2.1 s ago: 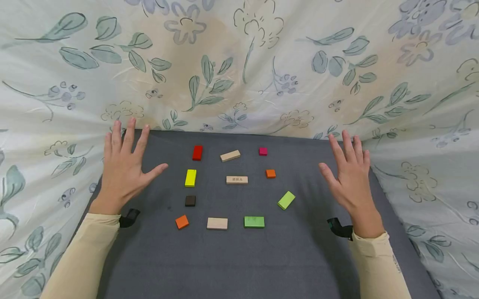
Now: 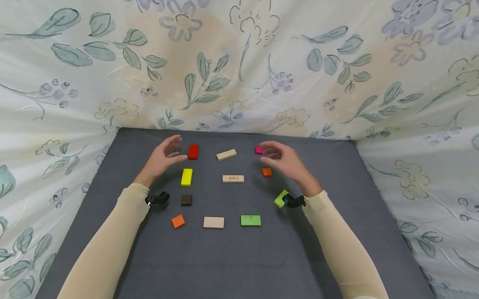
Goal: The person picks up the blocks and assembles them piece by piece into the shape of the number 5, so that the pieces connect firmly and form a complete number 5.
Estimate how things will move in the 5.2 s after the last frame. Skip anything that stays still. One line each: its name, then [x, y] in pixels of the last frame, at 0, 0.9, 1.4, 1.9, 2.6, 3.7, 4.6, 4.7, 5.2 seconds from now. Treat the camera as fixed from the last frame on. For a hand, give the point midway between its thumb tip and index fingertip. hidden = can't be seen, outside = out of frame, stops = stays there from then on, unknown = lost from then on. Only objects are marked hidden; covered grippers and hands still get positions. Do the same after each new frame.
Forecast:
red rectangular block: [193, 152] [193, 152] [193, 152] [193, 152] [196, 149] [215, 148] stops
left hand: [184, 146] [194, 147] [197, 149] [198, 149] [197, 150] [218, 149] [223, 151] stops
right hand: [262, 153] [251, 151] [245, 148] [238, 148] [230, 152] [235, 146] stops

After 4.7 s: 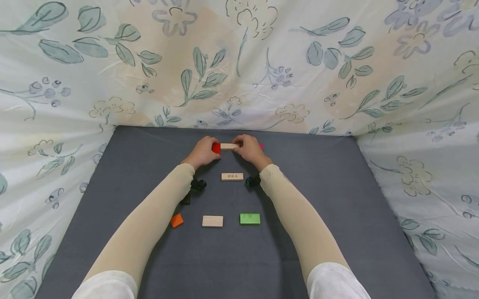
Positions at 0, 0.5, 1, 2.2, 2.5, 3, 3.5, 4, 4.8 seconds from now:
small magenta block: [261, 147] [261, 147] [261, 147] [261, 147] [258, 148] [257, 147] [250, 147] [243, 148] [243, 147]
right hand: [234, 146] [233, 146] [234, 145] [261, 140] [260, 147] [257, 147] [251, 146] [245, 147] [242, 148]

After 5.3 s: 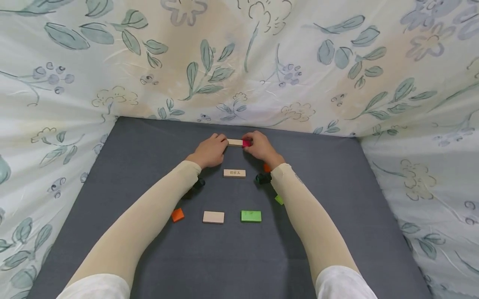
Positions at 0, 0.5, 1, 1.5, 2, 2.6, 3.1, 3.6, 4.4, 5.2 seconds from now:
yellow rectangular block: hidden hidden [186, 171] [186, 171] [186, 170] [187, 170] [192, 169] [206, 162] [215, 158] [216, 159]
left hand: [227, 146] [228, 140] [212, 138] [189, 167] [188, 170] [186, 172] [191, 170] [206, 163] [217, 159] [218, 161]
right hand: [244, 144] [245, 143] [244, 139] [231, 145] stops

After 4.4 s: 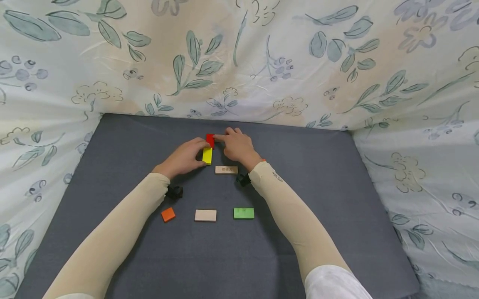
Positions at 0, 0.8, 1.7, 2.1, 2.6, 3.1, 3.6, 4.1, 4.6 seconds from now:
right hand: [221, 141] [221, 141] [221, 142] [221, 142] [221, 141] [225, 141] [224, 159] [222, 171] [223, 170]

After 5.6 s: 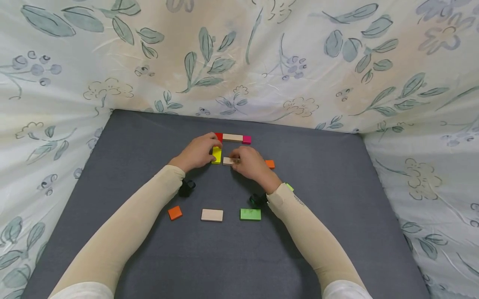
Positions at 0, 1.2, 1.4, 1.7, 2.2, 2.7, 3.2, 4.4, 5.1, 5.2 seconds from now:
small orange block: [270, 164] [270, 164] [270, 164] [270, 164] [270, 164] [268, 163] [268, 163] [247, 161] stops
left hand: [220, 155] [219, 156] [220, 156] [222, 155] [226, 166] stops
right hand: [232, 162] [230, 160] [230, 160] [229, 160] [254, 149] [271, 161] [269, 164] [247, 163] stops

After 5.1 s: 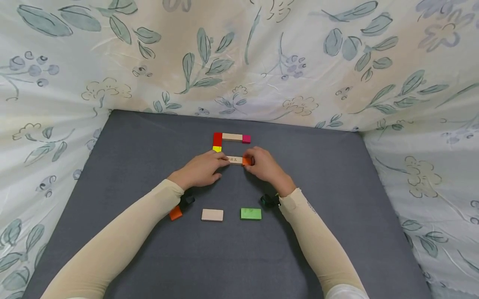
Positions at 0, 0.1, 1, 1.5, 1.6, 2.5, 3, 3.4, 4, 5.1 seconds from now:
lime green rectangular block: [286, 193] [286, 193] [286, 193] [286, 193] [286, 193] [285, 193] [285, 193] [284, 191] [282, 189] [251, 178]
right hand: [245, 163] [244, 162] [263, 153] [287, 162] [289, 163] [286, 193] [285, 192] [284, 191] [283, 189] [253, 179]

